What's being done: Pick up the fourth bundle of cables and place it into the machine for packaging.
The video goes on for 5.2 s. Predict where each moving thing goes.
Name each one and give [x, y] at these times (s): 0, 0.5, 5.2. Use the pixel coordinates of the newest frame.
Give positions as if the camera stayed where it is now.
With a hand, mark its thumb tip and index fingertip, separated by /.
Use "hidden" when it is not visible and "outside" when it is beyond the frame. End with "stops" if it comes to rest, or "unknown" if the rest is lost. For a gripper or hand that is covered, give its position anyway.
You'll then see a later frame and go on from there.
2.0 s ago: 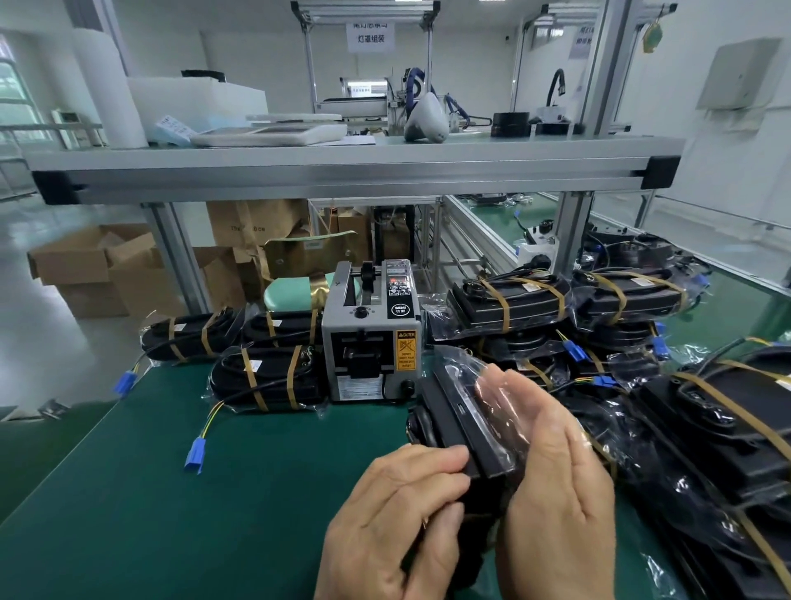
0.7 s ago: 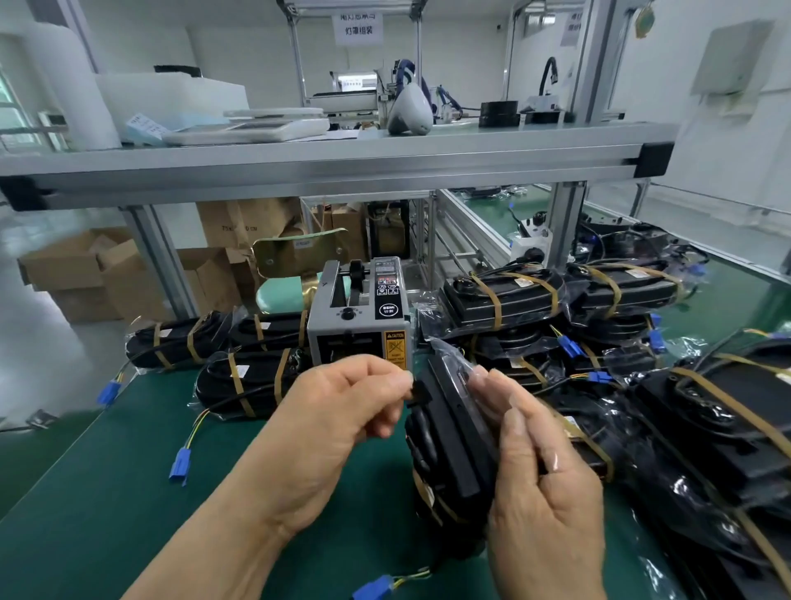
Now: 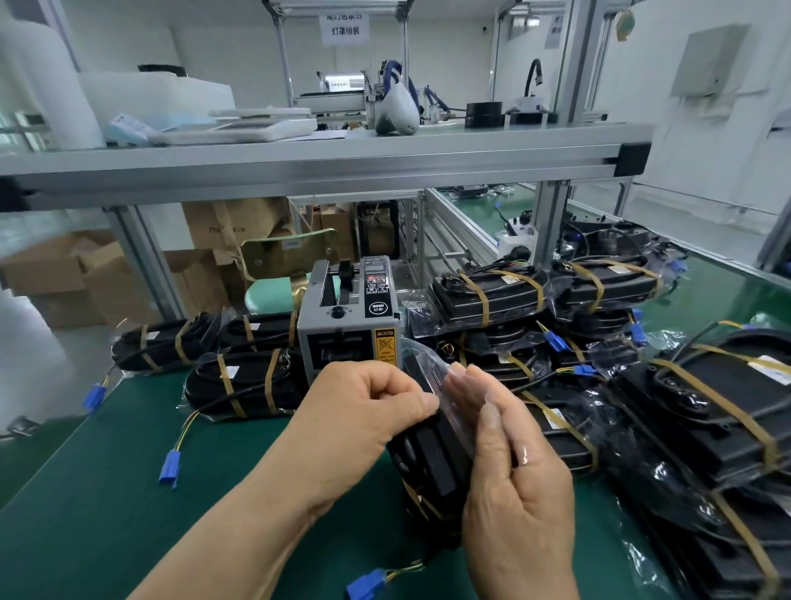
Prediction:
left hand: [438, 401]/[428, 416] [440, 400]/[419, 388] unknown

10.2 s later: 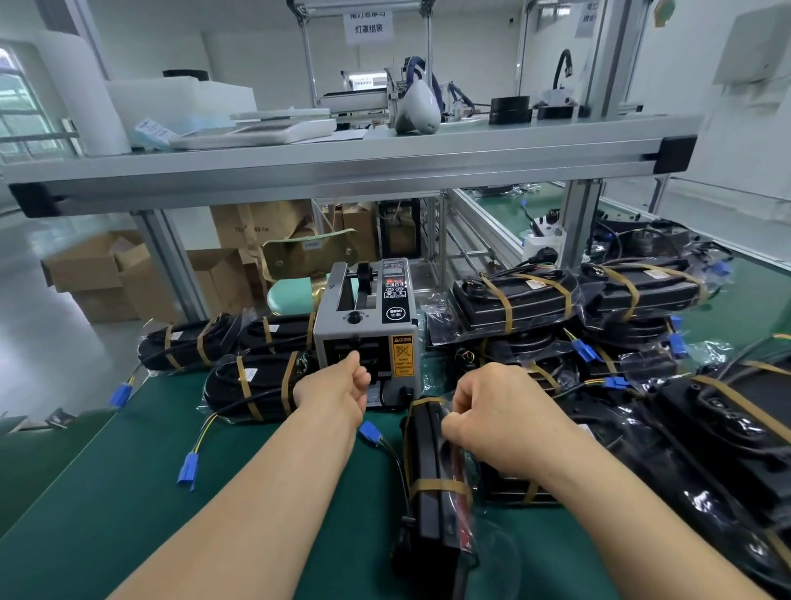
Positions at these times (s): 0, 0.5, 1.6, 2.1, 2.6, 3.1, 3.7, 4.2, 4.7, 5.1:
black lamp and cable bundle with tan bands: [436, 495] [435, 490] [430, 491] [432, 492] [427, 492] [424, 492] [427, 494] [476, 510] [410, 511] [231, 468]
left hand: [360, 355]/[359, 362] [384, 355]/[377, 366] [420, 395]/[412, 402] [440, 406]/[431, 408] [432, 409]/[429, 408] [433, 410]/[427, 409] [432, 411]/[429, 398] [456, 464]/[436, 396] [319, 495]/[311, 466] [115, 450]/[158, 452]
right hand: [454, 417]/[467, 420] [454, 414]/[464, 417] [450, 422]/[461, 431] [454, 422]/[460, 430] [450, 423]/[456, 431] [447, 422]/[453, 430] [456, 426]/[459, 435] [429, 404]/[446, 422] [381, 443]/[361, 472] [241, 379]/[245, 383]

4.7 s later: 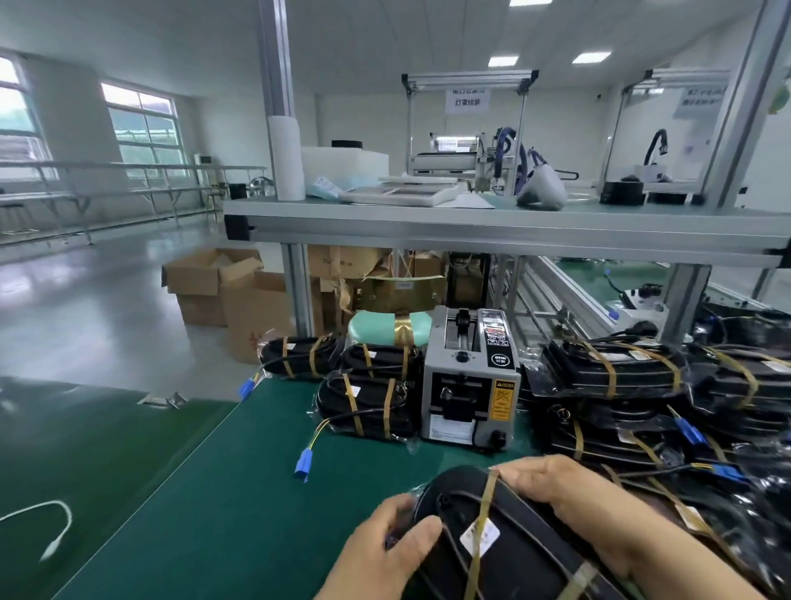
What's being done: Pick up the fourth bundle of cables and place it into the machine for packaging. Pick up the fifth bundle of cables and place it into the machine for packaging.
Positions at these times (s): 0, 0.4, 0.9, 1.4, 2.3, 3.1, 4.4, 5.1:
black lamp and cable bundle with tan bands: [501, 550] [338, 467] [253, 385] [277, 389] stops
black lamp and cable bundle with tan bands: outside outside outside outside outside outside [547, 524] [507, 510]
left hand: [438, 506]/[424, 480] [280, 428]/[306, 438] [207, 367]/[218, 379] [228, 374]/[235, 386] [372, 405]/[368, 388] outside [492, 513]/[498, 494] [501, 425]/[511, 417]
right hand: [494, 473]/[474, 494] [384, 391]/[379, 395] [254, 410]/[287, 383] [274, 425]/[304, 392] [387, 434]/[389, 401] outside [572, 508]/[581, 439] [501, 489]/[499, 423]

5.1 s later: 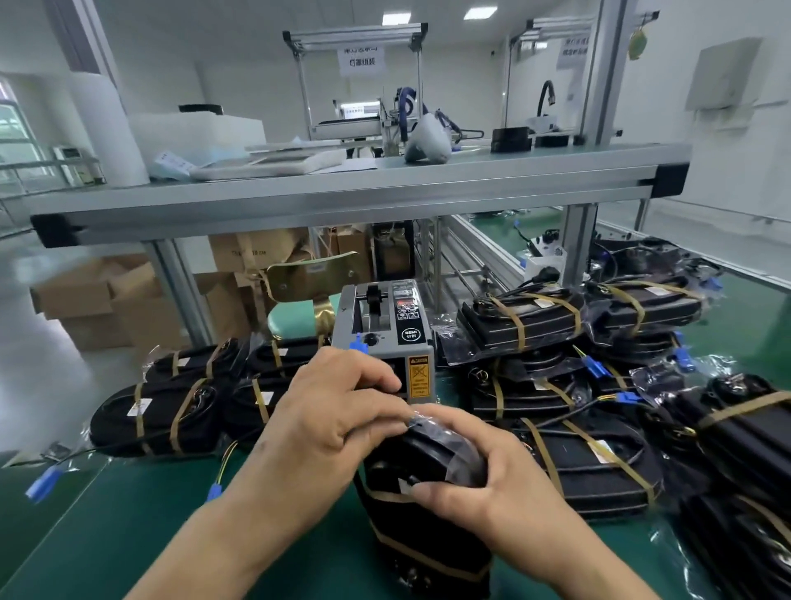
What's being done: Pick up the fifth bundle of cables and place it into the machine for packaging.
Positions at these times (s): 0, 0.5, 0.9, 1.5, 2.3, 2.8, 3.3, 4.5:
black lamp and cable bundle with tan bands: [424, 507] [430, 511] [430, 510] [428, 505] [470, 462] [463, 468] [453, 473] [450, 470]
left hand: [401, 419]/[412, 406] [429, 418]/[428, 402] [428, 457]/[430, 428] [437, 391]/[432, 397] [368, 383]/[376, 393] [374, 375]/[373, 379] [452, 390]/[437, 405] [448, 411]/[438, 423]
right hand: [410, 490]/[402, 414] [419, 511]/[398, 428] [423, 507]/[406, 434] [414, 516]/[395, 429] [449, 457]/[481, 386] [428, 457]/[453, 400] [434, 478]/[441, 404] [421, 476]/[437, 412]

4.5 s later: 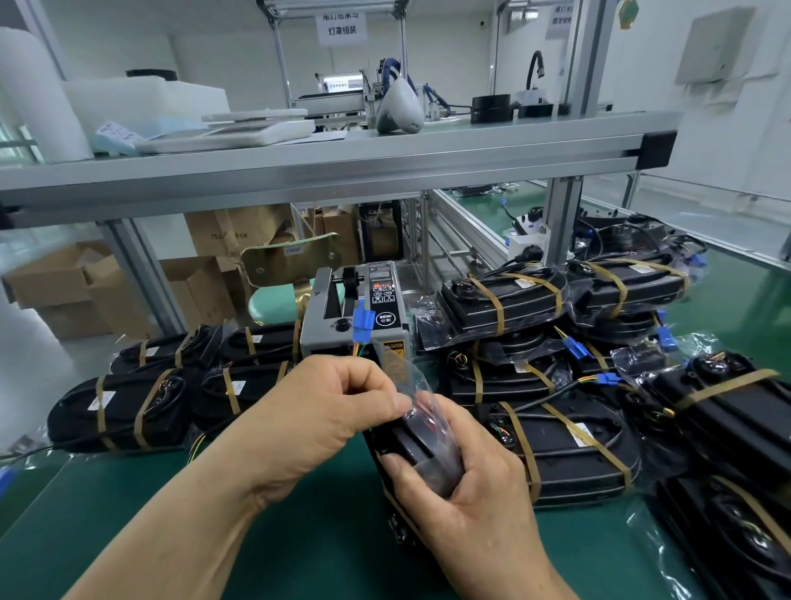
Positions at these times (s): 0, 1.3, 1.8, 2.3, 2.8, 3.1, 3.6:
left hand: [416, 402]/[403, 416] [400, 416]/[382, 435] [394, 421]/[384, 434] [396, 421]/[382, 434] [398, 426]/[373, 427] [391, 410]/[374, 421] [408, 423]/[382, 418]
right hand: [384, 473]/[402, 405] [373, 489]/[396, 398] [371, 489]/[393, 399] [373, 488]/[396, 397] [370, 496]/[391, 399] [370, 494]/[391, 398] [372, 488]/[391, 401]

